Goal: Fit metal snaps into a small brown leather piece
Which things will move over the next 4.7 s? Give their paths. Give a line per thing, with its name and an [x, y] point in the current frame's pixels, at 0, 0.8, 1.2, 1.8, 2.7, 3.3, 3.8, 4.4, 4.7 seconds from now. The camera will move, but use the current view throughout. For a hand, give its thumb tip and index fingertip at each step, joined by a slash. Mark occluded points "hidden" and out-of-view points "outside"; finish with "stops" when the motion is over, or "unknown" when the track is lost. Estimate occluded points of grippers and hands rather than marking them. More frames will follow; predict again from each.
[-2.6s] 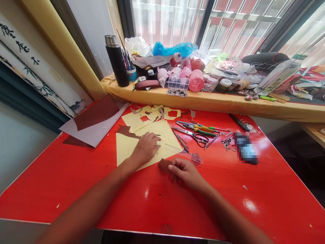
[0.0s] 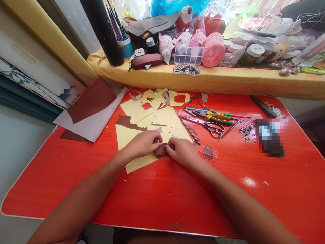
thin metal punch rod: [158, 125] [158, 125] [158, 125] [158, 125] [158, 125] [161, 126] [154, 133] [157, 140] [157, 142]
left hand: [160, 143]/[161, 144] [159, 144]/[161, 145] [159, 143]/[161, 144] [159, 144]/[161, 145] [162, 145]/[162, 145] [157, 125]/[158, 126] [155, 134]/[155, 133] [158, 143]/[155, 145] [158, 142]/[156, 146]

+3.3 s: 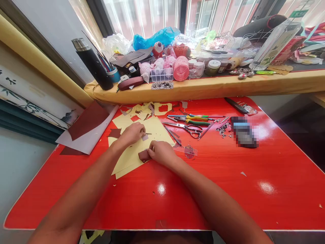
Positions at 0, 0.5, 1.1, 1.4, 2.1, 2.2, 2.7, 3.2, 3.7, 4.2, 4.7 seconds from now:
thin metal punch rod: [147, 134] [139, 139] [139, 144] [139, 146] [142, 150] [142, 150] hidden hidden hidden hidden hidden
left hand: [143, 133]/[144, 134] [138, 140]/[140, 140] [138, 146]/[137, 149] [137, 145]/[139, 150] [140, 150]/[139, 154] [140, 150]/[139, 154] [140, 150]/[138, 155] [138, 151]/[136, 156] [139, 154]/[137, 157] [144, 151]/[139, 154] [138, 152]/[138, 157]

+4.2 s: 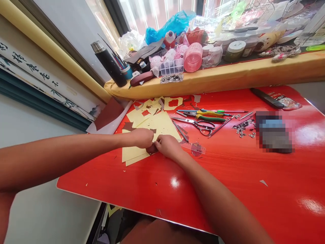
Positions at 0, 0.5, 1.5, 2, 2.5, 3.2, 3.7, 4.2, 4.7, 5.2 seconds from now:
left hand: [150, 144]/[146, 146] [144, 144]/[144, 149] [149, 145]/[147, 147] [144, 146]/[146, 149] [156, 143]/[155, 138] [150, 147]/[147, 149] [149, 146]/[148, 149] [145, 149]/[147, 153] [152, 146]/[148, 147] [147, 149]/[147, 152]

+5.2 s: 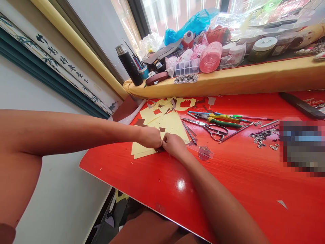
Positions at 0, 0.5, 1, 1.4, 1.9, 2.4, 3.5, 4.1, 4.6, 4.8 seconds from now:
left hand: [153, 146]/[153, 149] [161, 147]/[157, 145] [152, 146]/[152, 149] [157, 146]/[155, 145] [153, 144]/[153, 148] [157, 145]/[154, 145] unknown

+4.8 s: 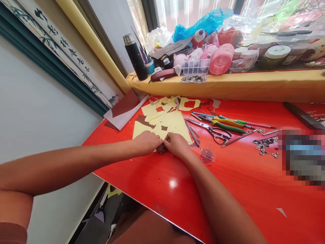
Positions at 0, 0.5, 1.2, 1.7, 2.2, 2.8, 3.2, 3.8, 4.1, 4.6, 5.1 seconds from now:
small brown leather piece: [162, 148] [161, 144] [157, 136] [158, 139] [158, 141] [159, 141] [158, 141] [160, 142] [161, 141] [156, 137] [158, 141]
thin metal punch rod: hidden [157, 133] [150, 130] [152, 132] [153, 133] [152, 136] [152, 135] [153, 134] [153, 136] [148, 134] [148, 135]
left hand: [154, 145]/[155, 147] [160, 138]/[161, 137] [157, 133]/[156, 134] [158, 135]/[159, 135] [158, 134]/[158, 138] [158, 137]/[160, 136] [158, 137]/[157, 141] [159, 139]/[159, 140] [159, 139]/[159, 140] [156, 136]/[157, 137] [155, 137]/[155, 138]
right hand: [167, 141]/[166, 144] [164, 137]/[165, 140] [162, 135]/[163, 136] [161, 138]/[161, 136] [162, 138]/[162, 139] [161, 139]/[161, 140] [161, 139]/[161, 140] [164, 132]/[167, 137] [165, 130]/[166, 132] [163, 131]/[163, 132] [159, 133]/[162, 139]

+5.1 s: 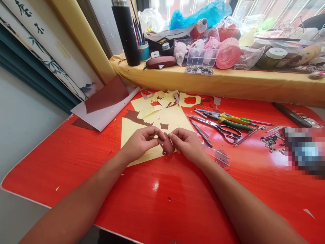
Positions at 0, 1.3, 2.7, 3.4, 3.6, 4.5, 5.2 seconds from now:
small brown leather piece: [167, 144] [163, 136] [171, 142] [170, 140] [170, 140] [167, 138] [167, 137]
thin metal punch rod: [154, 136] hidden [158, 144] [167, 147] [169, 148] hidden hidden
left hand: [165, 139]/[164, 140] [163, 136]/[159, 136] [168, 145]/[168, 145] [170, 148]/[172, 148] [170, 147]/[172, 147] [165, 145]/[167, 147] [165, 145]/[168, 146]
right hand: [168, 134]/[170, 141] [169, 130]/[173, 140] [176, 140]/[179, 146] [175, 140]/[178, 145] [175, 140]/[177, 144] [181, 130]/[182, 137] [171, 140]/[172, 143]

